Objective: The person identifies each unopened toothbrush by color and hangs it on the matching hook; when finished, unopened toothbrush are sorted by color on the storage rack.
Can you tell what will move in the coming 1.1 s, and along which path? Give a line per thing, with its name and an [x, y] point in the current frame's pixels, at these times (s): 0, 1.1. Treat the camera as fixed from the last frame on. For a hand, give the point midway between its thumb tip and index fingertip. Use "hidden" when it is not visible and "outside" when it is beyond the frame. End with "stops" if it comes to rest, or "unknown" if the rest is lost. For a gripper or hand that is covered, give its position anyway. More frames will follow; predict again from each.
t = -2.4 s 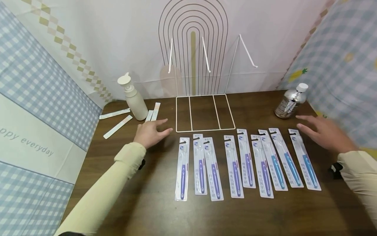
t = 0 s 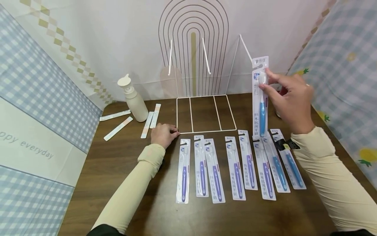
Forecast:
packaged blue toothbrush: [260, 97] [237, 63]
right hand: [265, 78] [242, 49]

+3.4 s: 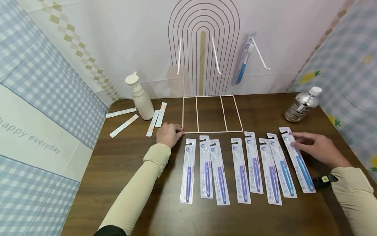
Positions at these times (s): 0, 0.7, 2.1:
packaged blue toothbrush: [297, 160] [283, 98] [246, 66]
right hand: [292, 138] [289, 83] [253, 54]

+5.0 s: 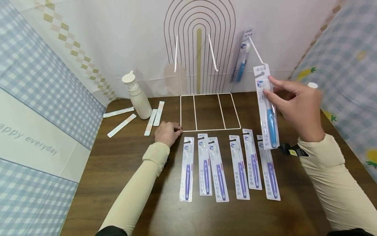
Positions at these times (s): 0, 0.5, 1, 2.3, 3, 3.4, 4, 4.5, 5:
packaged blue toothbrush: [267, 107] [266, 100] [256, 89] [244, 60] stops
packaged purple toothbrush: [269, 168] [269, 168] [269, 168] [269, 168] [269, 168] [269, 166] [274, 138] [273, 95] [244, 96]
right hand: [269, 85] [271, 81] [261, 72] [262, 91] [268, 144] [266, 146] [278, 121] [281, 79] [249, 80]

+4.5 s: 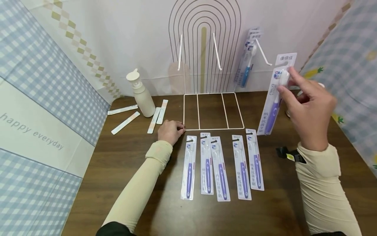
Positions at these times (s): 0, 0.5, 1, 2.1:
packaged purple toothbrush: [277, 94] [247, 95] [219, 90] [211, 63]
right hand: [286, 79] [254, 79] [226, 77] [216, 49]

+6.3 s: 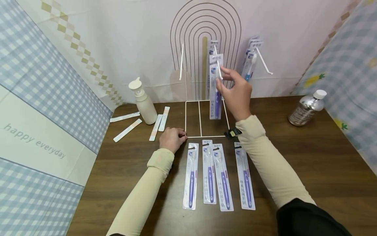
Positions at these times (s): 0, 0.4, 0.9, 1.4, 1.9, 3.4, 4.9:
packaged purple toothbrush: [216, 87] [214, 73] [213, 68] [213, 68] [213, 68] [213, 68] hidden
packaged purple toothbrush: [245, 176] [245, 176] [245, 176] [245, 176] [244, 174] [222, 109] [203, 76]
right hand: [220, 73] [217, 59] [224, 69] [244, 124] [244, 152] [230, 91] [221, 73]

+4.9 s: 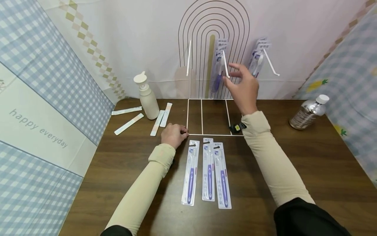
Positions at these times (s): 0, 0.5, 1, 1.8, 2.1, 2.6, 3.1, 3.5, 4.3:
packaged purple toothbrush: [223, 176] [223, 176] [223, 176] [225, 170] [230, 141] [230, 106] [222, 92] [221, 78] [220, 71]
right hand: [228, 72] [225, 123] [222, 152] [225, 148] [231, 123] [236, 89] [227, 78] [225, 66] [220, 112]

